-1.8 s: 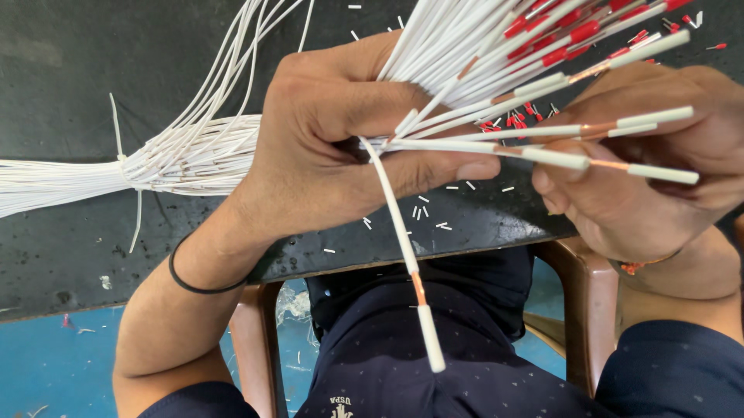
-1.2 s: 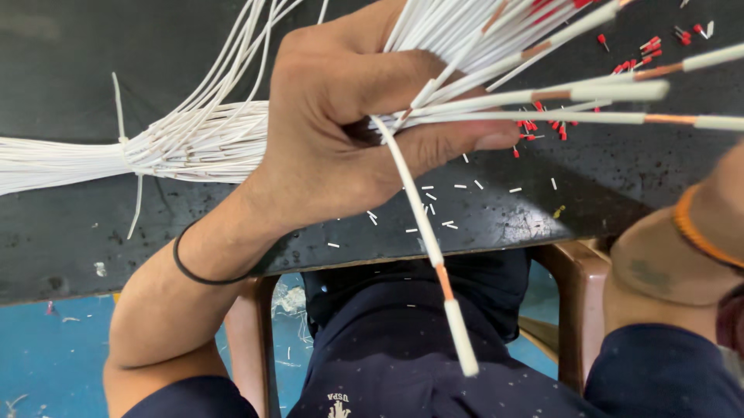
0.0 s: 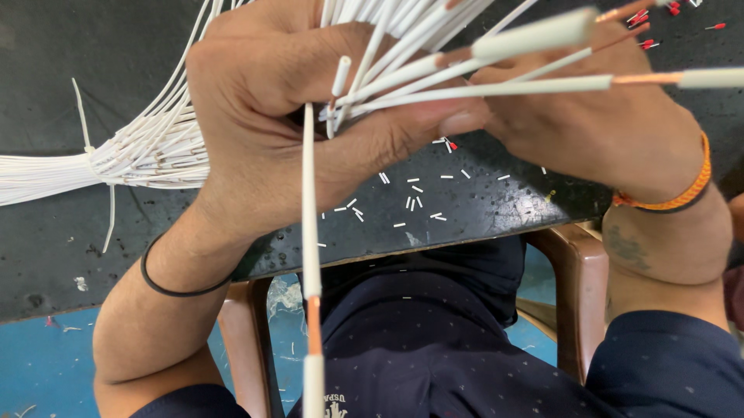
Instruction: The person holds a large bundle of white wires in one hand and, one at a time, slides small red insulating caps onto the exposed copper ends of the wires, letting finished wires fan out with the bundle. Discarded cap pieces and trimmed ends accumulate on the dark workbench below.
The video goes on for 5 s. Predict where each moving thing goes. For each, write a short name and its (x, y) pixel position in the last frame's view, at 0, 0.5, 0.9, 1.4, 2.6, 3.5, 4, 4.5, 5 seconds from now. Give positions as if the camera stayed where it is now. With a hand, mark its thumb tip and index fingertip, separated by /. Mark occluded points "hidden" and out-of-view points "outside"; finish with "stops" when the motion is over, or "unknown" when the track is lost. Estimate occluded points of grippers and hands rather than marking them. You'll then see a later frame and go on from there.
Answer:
bundle of white wires: (360, 35) (366, 37) (365, 33) (356, 43) (364, 41) (366, 34) (384, 55) (390, 63) (394, 63)
red insulating cap: hidden hidden hidden hidden hidden (724, 22) (611, 80) (612, 85) (632, 117)
left hand: (445, 117)/(438, 87) (441, 117)/(429, 103) (451, 112)/(417, 100) (448, 114)/(431, 91) (439, 121)/(425, 95) (435, 118)/(430, 89) (457, 146)/(451, 105) (453, 159)/(444, 116) (471, 152)/(450, 110)
right hand: (467, 110)/(480, 75) (564, 39)/(564, 25) (582, 38)/(557, 25) (501, 89)/(498, 55) (420, 143)/(411, 99) (668, 45)/(631, 29) (655, 62)/(616, 59) (660, 61)/(619, 73) (697, 87)/(633, 154)

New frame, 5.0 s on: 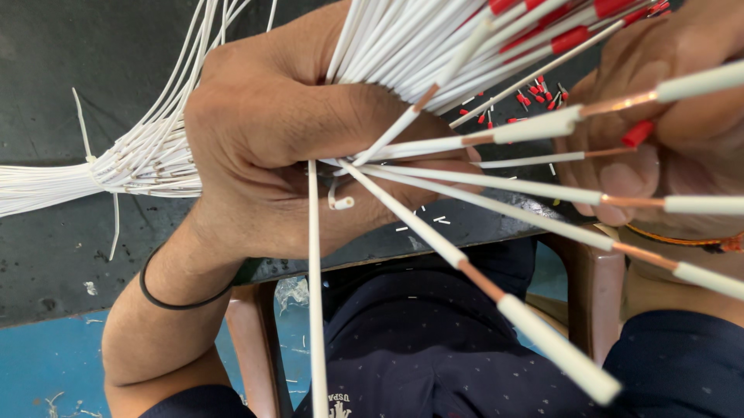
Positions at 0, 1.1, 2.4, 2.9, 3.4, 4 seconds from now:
bundle of white wires: (372, 87) (383, 90) (383, 60) (403, 94) (375, 66) (373, 87)
red insulating cap: (637, 134) (583, 158) (627, 124) (636, 100) outside hidden
left hand: (457, 179)/(433, 135) (459, 180)/(438, 139) (449, 179)/(445, 134) (454, 245)/(448, 191) (448, 169)/(460, 115) (435, 170)/(444, 121)
right hand: (708, 107)/(639, 170) (611, 185)/(570, 169) (575, 142)/(546, 117) (579, 156)/(554, 129) (531, 126)/(572, 95) (456, 142)/(455, 106)

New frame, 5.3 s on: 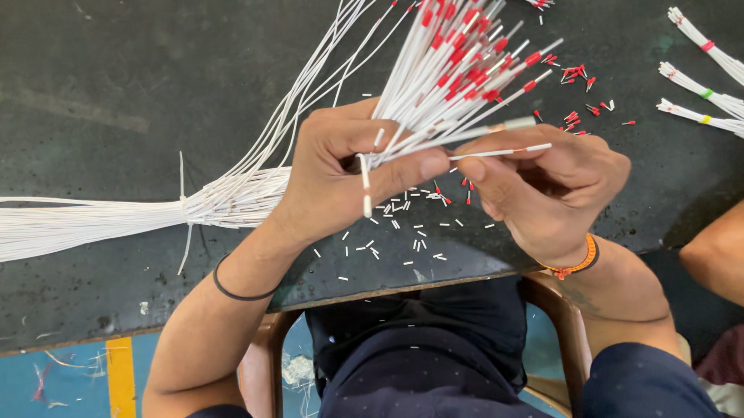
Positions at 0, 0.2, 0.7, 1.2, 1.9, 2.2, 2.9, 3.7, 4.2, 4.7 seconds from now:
bundle of white wires: (401, 125) (396, 121) (393, 111) (383, 108) (382, 108) (383, 106) (388, 113) stops
red insulating cap: hidden hidden hidden hidden hidden (558, 149) (587, 148) hidden hidden hidden
left hand: (435, 173)/(430, 162) (436, 173)/(433, 160) (437, 157)/(435, 145) (428, 145)/(429, 134) (436, 152)/(430, 144) (439, 155)/(431, 136) (441, 164)/(433, 146) (427, 163)/(427, 146) (427, 163)/(429, 143) (435, 165)/(429, 146)
right hand: (475, 156)/(479, 151) (508, 144)/(513, 138) (627, 127)/(612, 117) (426, 187)/(420, 180) (422, 170)/(422, 151) (574, 154)/(580, 133) (616, 131)/(602, 137) (432, 174)/(433, 176) (436, 172)/(432, 169) (428, 172)/(405, 154)

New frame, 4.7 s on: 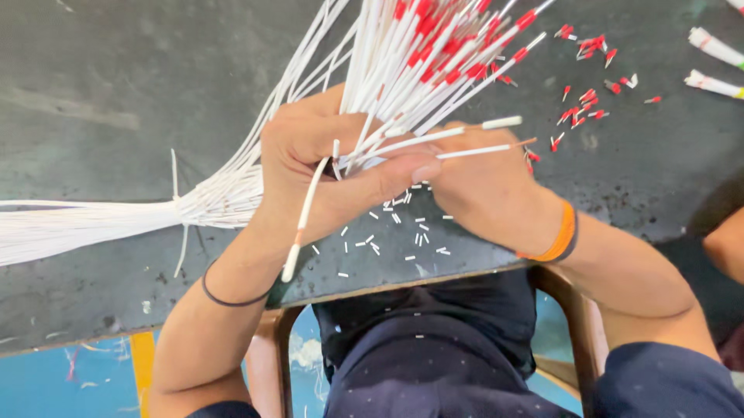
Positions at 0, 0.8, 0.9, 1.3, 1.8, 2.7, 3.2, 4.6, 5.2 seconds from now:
bundle of white wires: (370, 122) (374, 121) (374, 121) (374, 120) (373, 118) (376, 118) (391, 120) (402, 136) (405, 131)
red insulating cap: hidden (542, 126) (548, 132) (568, 158) (574, 160) (531, 157) (544, 155) (572, 74) (568, 58)
left hand: (425, 171)/(416, 151) (431, 177)/(417, 158) (436, 180)/(416, 157) (429, 181)/(410, 143) (437, 178)/(418, 149) (418, 171)/(404, 159) (439, 183)/(420, 157) (439, 221)/(440, 184) (454, 193)/(449, 154)
right hand: (424, 170)/(399, 152) (570, 117)/(544, 131) (577, 116)/(546, 134) (611, 137)/(569, 134) (599, 135)/(577, 134) (536, 172)/(548, 165) (495, 163)/(517, 144) (497, 125)/(513, 132) (532, 162)/(530, 140)

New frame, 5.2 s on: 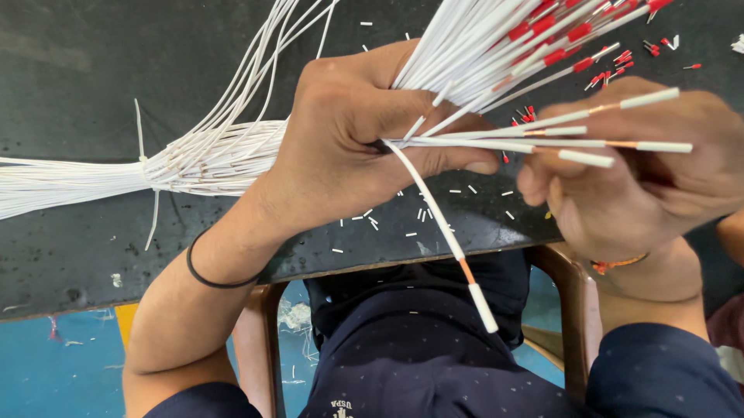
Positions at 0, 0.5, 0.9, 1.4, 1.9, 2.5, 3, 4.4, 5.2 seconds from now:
bundle of white wires: (424, 93) (415, 76) (407, 74) (385, 51) (382, 65) (387, 57) (386, 58) (388, 64) (386, 67)
red insulating cap: hidden hidden hidden hidden hidden hidden hidden (641, 94) (607, 119)
left hand: (478, 173)/(478, 126) (470, 196)/(468, 137) (466, 154)/(465, 131) (451, 94)/(438, 108) (448, 114)/(436, 120) (454, 118)/(447, 96) (448, 126)/(444, 114) (454, 136)/(428, 121) (454, 141)/(433, 122)
right hand: (582, 142)/(575, 113) (647, 122)/(607, 121) (635, 130)/(610, 110) (515, 140)/(496, 115) (479, 118)/(507, 102) (475, 106)/(488, 100) (606, 40)/(662, 9) (724, 63)/(634, 90) (652, 138)/(621, 124)

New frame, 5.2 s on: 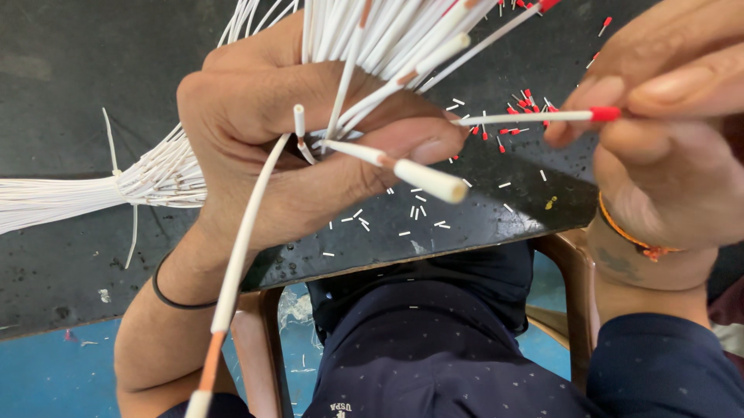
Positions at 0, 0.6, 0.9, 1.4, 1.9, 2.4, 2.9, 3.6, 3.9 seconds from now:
bundle of white wires: (346, 72) (389, 85) (382, 80) (388, 65) (397, 101) (402, 94) (421, 91) (419, 86) (411, 81)
red insulating cap: (604, 114) (599, 113) (599, 125) (617, 114) (604, 75) (604, 57) hidden hidden hidden
left hand: (430, 150)/(405, 132) (450, 184)/(438, 149) (444, 168)/(436, 143) (440, 168)/(434, 133) (428, 230)/(431, 185) (444, 183)/(453, 158) (443, 146)/(475, 125) (468, 194)/(466, 155) (461, 197)/(457, 153)
right hand: (655, 136)/(620, 118) (576, 135)/(581, 104) (537, 138)/(557, 100) (538, 120)/(540, 104) (539, 93)/(549, 86) (536, 92)/(537, 106) (480, 158)/(505, 99) (516, 119)/(505, 114) (531, 134)/(535, 132)

